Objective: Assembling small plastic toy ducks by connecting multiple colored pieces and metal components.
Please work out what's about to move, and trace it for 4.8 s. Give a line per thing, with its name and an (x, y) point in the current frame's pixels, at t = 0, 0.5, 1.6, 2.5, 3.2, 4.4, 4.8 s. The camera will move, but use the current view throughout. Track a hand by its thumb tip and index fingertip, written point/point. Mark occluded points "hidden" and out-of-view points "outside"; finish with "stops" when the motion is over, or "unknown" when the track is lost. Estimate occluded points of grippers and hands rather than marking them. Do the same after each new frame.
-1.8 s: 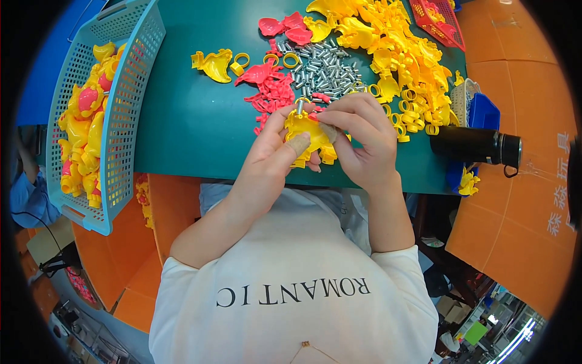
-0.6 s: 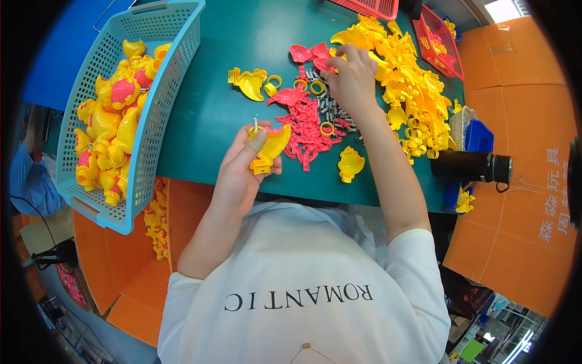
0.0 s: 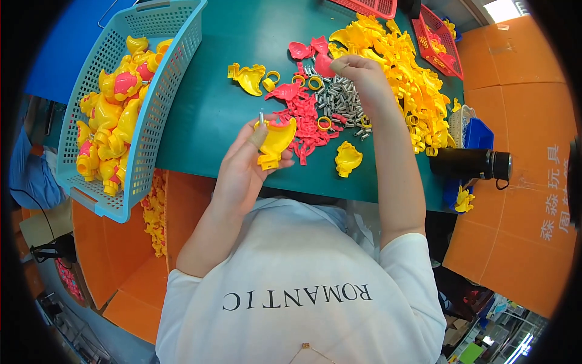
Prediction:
yellow duck body half with metal pin: (276, 141) (305, 139) (334, 136) (362, 139) (371, 160) (362, 166) (369, 168)
pink oval belly piece: (325, 66) (324, 137) (333, 136) (364, 136) (371, 157) (370, 166) (377, 173)
matching yellow duck body half: hidden hidden hidden (424, 107) (383, 160) (377, 169) (384, 173)
small pink insert: (281, 123) hidden hidden (365, 123) (374, 144) hidden (384, 155)
left hand: (258, 125)/(275, 119) (283, 124)/(299, 109) (324, 131)/(324, 115) (346, 128)/(353, 127) (355, 148)/(363, 147) (368, 166)/(363, 146) (374, 180)/(369, 151)
right hand: (336, 61)/(332, 60) (337, 140)/(331, 135) (370, 157)/(371, 143) (428, 111)/(430, 105) (375, 180)/(393, 152) (365, 192)/(383, 155) (381, 202)/(390, 164)

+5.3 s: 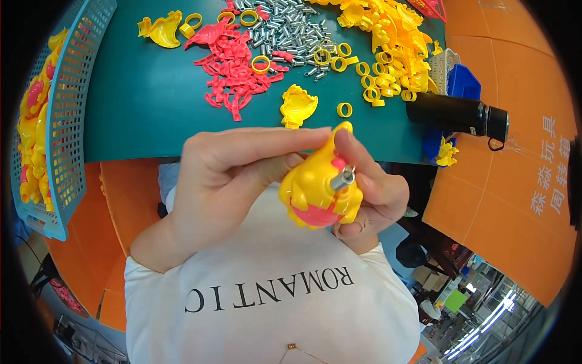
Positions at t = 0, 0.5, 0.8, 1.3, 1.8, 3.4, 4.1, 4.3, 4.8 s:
yellow duck body half with metal pin: (307, 185) (312, 174) (293, 154) (343, 145) (432, 107) (330, 122) hidden hidden hidden
pink oval belly piece: (316, 215) (324, 202) (305, 170) (352, 151) (439, 104) hidden hidden hidden hidden
matching yellow duck body half: (346, 198) (354, 183) (333, 153) (352, 168) (432, 116) (343, 126) hidden hidden hidden
hollow yellow duck body half: (297, 106) (297, 106) (297, 106) (297, 106) (297, 106) (297, 106) (297, 106) (297, 106) (280, 85)
small pink insert: (338, 164) (339, 145) (322, 119) hidden hidden hidden hidden hidden hidden
left hand: (292, 171)/(317, 134) (291, 208)/(312, 140) (291, 198)/(293, 107) (322, 179)/(331, 138) (368, 115)/(378, 96) (319, 133)/(328, 111) unknown
right hand: (353, 243)/(363, 178) (357, 234)/(362, 166) (324, 217)/(344, 141) (349, 194)/(348, 127) (444, 110)/(435, 96) (323, 138)/(329, 112) (303, 123)/(346, 69) (280, 114)/(310, 61) (268, 113)/(301, 53)

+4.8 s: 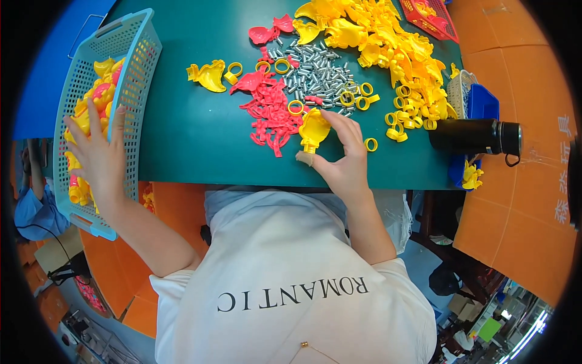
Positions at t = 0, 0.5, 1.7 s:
hollow yellow duck body half: (314, 129) (223, 168) (257, 166)
left hand: (115, 110)/(85, 100) (201, 163)/(213, 152) (245, 165)/(249, 148)
right hand: (302, 157)/(322, 114) (248, 187)/(250, 152) (306, 146)/(298, 139)

